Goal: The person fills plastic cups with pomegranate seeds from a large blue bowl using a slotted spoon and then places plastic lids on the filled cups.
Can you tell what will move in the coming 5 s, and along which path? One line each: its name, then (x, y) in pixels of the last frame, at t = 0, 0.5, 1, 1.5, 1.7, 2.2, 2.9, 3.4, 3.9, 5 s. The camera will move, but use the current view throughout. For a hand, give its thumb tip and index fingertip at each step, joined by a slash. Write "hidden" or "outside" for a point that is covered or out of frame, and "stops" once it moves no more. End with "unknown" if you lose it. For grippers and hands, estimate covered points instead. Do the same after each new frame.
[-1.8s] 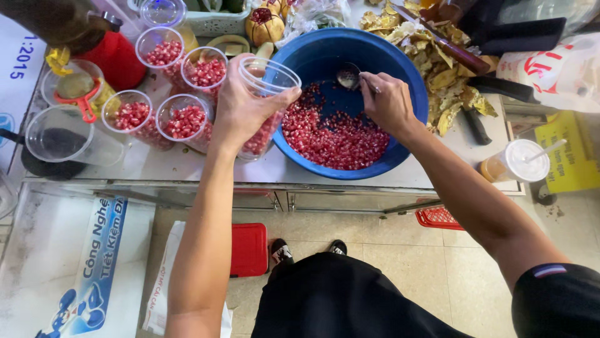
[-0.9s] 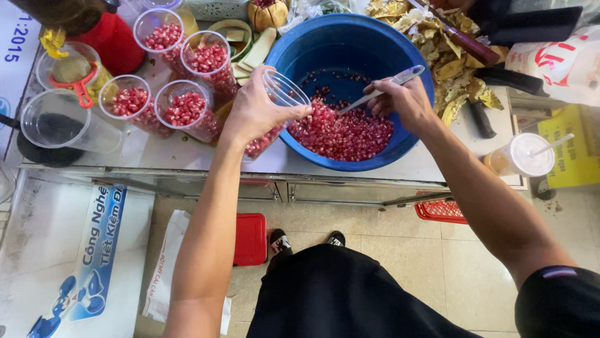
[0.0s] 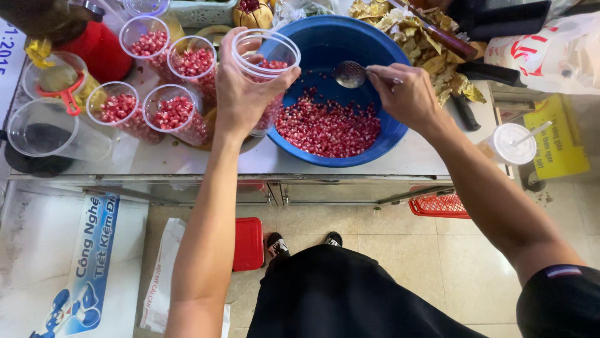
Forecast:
metal slotted spoon: (361, 75) (368, 118) (404, 89) (436, 28) (436, 4) (358, 99) (389, 32) (388, 56) (355, 90) (368, 86)
clear plastic cup of pomegranate seeds: (264, 73) (264, 97) (308, 90) (352, 56) (337, 62) (291, 63) (330, 66) (319, 64) (295, 63) (324, 73)
clear plastic cup: (263, 94) (261, 118) (298, 105) (348, 68) (333, 76) (292, 79) (328, 80) (318, 79) (295, 79) (323, 88)
left hand: (297, 76)/(244, 29) (290, 96)/(252, 57) (337, 104)/(302, 52) (381, 72)/(336, 16) (362, 76)/(320, 19) (318, 75)/(273, 27) (357, 82)/(317, 30) (345, 81)/(302, 29) (321, 75)/(277, 31) (349, 88)/(309, 37)
right hand: (371, 75)/(367, 67) (377, 102)/(377, 106) (433, 69)/(420, 77) (424, 71)/(420, 57) (435, 59)/(434, 45) (366, 97)/(363, 99) (410, 63)/(403, 53) (398, 66)/(394, 59) (366, 88)/(363, 86) (375, 113)/(370, 100)

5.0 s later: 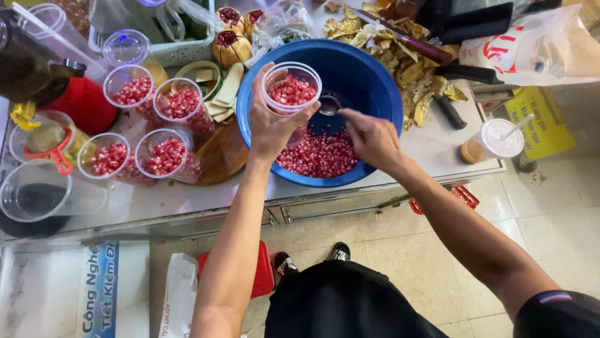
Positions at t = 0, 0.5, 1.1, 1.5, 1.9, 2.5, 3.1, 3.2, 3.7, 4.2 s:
metal slotted spoon: (332, 106) (341, 123) stops
clear plastic cup of pomegranate seeds: (291, 96) (351, 82) (465, 81) (455, 68) (412, 65) (376, 69) (368, 71) (366, 68) (343, 65) (341, 70)
clear plastic cup: (292, 111) (351, 97) (459, 99) (449, 79) (404, 73) (368, 77) (359, 78) (356, 76) (332, 68) (330, 72)
left hand: (317, 107)/(271, 64) (384, 96)/(346, 41) (480, 114)/(459, 16) (448, 109)/(443, 49) (412, 109)/(406, 59) (361, 108)/(358, 62) (352, 117)/(349, 77) (342, 82)/(342, 64) (301, 55)/(308, 66) (300, 64)/(303, 73)
right hand: (348, 125)/(342, 113) (383, 129)/(368, 115) (461, 92)/(495, 35) (472, 56)/(503, 9) (428, 51)/(438, 17) (391, 69)/(388, 23) (386, 60)/(386, 25) (384, 48)/(382, 17) (363, 41)/(360, 27) (359, 48)/(354, 48)

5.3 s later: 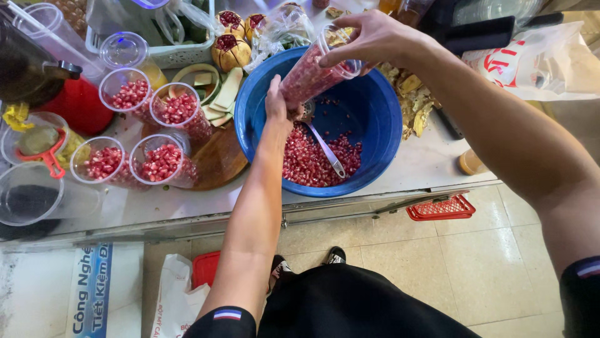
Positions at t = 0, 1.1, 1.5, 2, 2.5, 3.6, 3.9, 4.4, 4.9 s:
metal slotted spoon: (319, 139) (319, 139) (319, 139) (319, 139) (308, 118) (336, 158) (343, 146) (357, 90) (323, 107)
clear plastic cup of pomegranate seeds: (317, 69) (449, 42) (456, 135) (436, 139) stops
clear plastic cup: (306, 80) (294, 72) (315, 56) (267, 76) (219, 95) (246, 106) (259, 101) (289, 106) (242, 100)
left hand: (276, 75)/(294, 86) (264, 81)/(292, 90) (288, 63)/(320, 71) (267, 94)/(273, 85) (258, 128)/(218, 94) (270, 118)/(233, 98) (277, 127)/(243, 93) (285, 137)/(265, 97) (260, 127)/(223, 94)
right hand: (327, 65)/(335, 22) (450, 20)/(462, 12) (437, 141)/(457, 104) (363, 129)/(367, 123) (333, 122)/(338, 100) (348, 135)/(345, 143) (368, 124)/(357, 130) (388, 67)/(376, 69) (340, 107)/(338, 98)

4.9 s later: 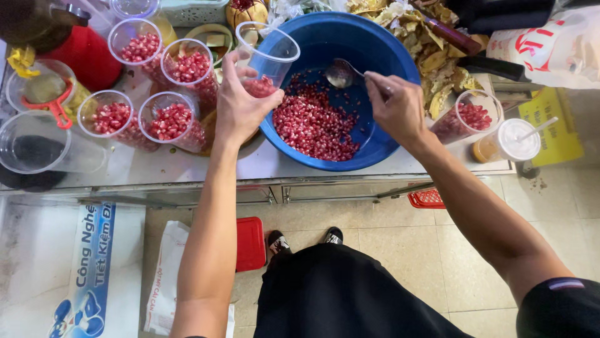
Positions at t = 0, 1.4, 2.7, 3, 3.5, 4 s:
metal slotted spoon: (356, 74) (386, 29) (407, 70) (400, 52) (375, 74) (338, 113)
clear plastic cup: (264, 62) (305, 55) (294, 63) (329, 70) (264, 62) (270, 65)
left hand: (280, 94)/(245, 53) (318, 83)/(289, 44) (313, 87)/(281, 49) (339, 95)/(315, 54) (295, 79)/(249, 46) (298, 80)/(253, 46)
right hand: (367, 81)/(366, 71) (411, 68)/(407, 52) (461, 45)/(444, 51) (439, 49)/(427, 47) (383, 77)/(383, 70) (351, 107)/(343, 107)

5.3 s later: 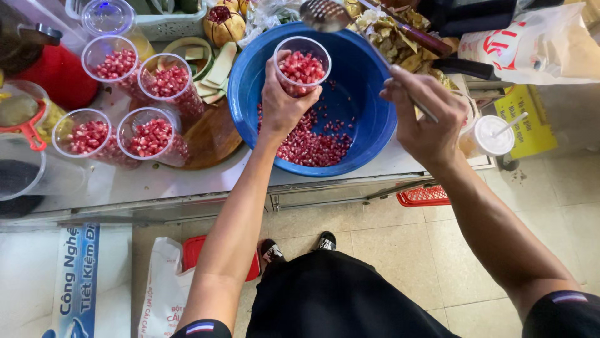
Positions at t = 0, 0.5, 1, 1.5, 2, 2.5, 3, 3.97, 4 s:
metal slotted spoon: (361, 36) (337, 117) (382, 67) (361, 38) (340, 85) (338, 100) (295, 103) stops
clear plastic cup: (300, 69) (272, 73) (282, 77) (292, 72) (206, 63) (203, 68) (228, 54) (187, 126) (186, 131)
left hand: (321, 88)/(287, 51) (297, 90)/(258, 53) (304, 94)/(267, 52) (315, 91)/(277, 47) (246, 76)/(180, 41) (243, 82)/(179, 47) (265, 69)/(206, 23) (228, 139)/(147, 97) (226, 143)/(147, 102)
right hand: (394, 81)/(391, 65) (353, 118)/(353, 112) (430, 56)/(417, 56) (408, 63)/(399, 49) (361, 84)/(357, 79) (364, 120)/(372, 113) (308, 109)/(313, 69) (193, 170)/(180, 70) (189, 170)/(171, 77)

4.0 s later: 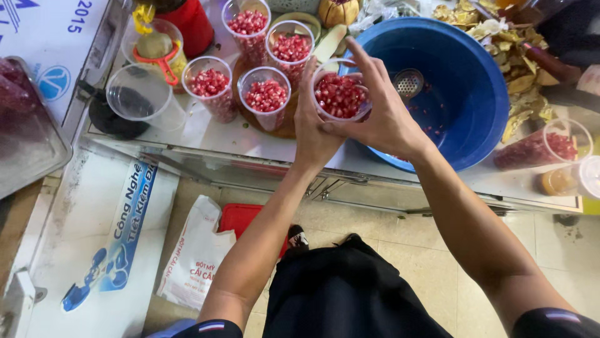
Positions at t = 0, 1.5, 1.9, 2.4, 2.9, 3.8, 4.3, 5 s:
clear plastic cup: (340, 94) (314, 124) stops
clear plastic cup of pomegranate seeds: (265, 98) (214, 134) (207, 137) (229, 107) (262, 83) (258, 97) stops
stack of clear plastic lids: hidden (252, 83) (260, 108) (280, 110) (279, 173) (279, 173) (254, 176) (214, 160)
left hand: (362, 116)/(310, 59) (241, 139)/(194, 122) (235, 142)/(190, 125) (256, 115)/(210, 88) (285, 95)/(247, 66) (246, 154)/(252, 141) (217, 180)/(236, 146) (211, 152)/(217, 120)
right hand: (326, 132)/(352, 40) (258, 113)/(255, 79) (264, 137)/(256, 106) (274, 140)/(266, 105) (281, 185)/(273, 155) (272, 183)/(272, 140) (253, 171)/(257, 124) (220, 179)/(225, 112)

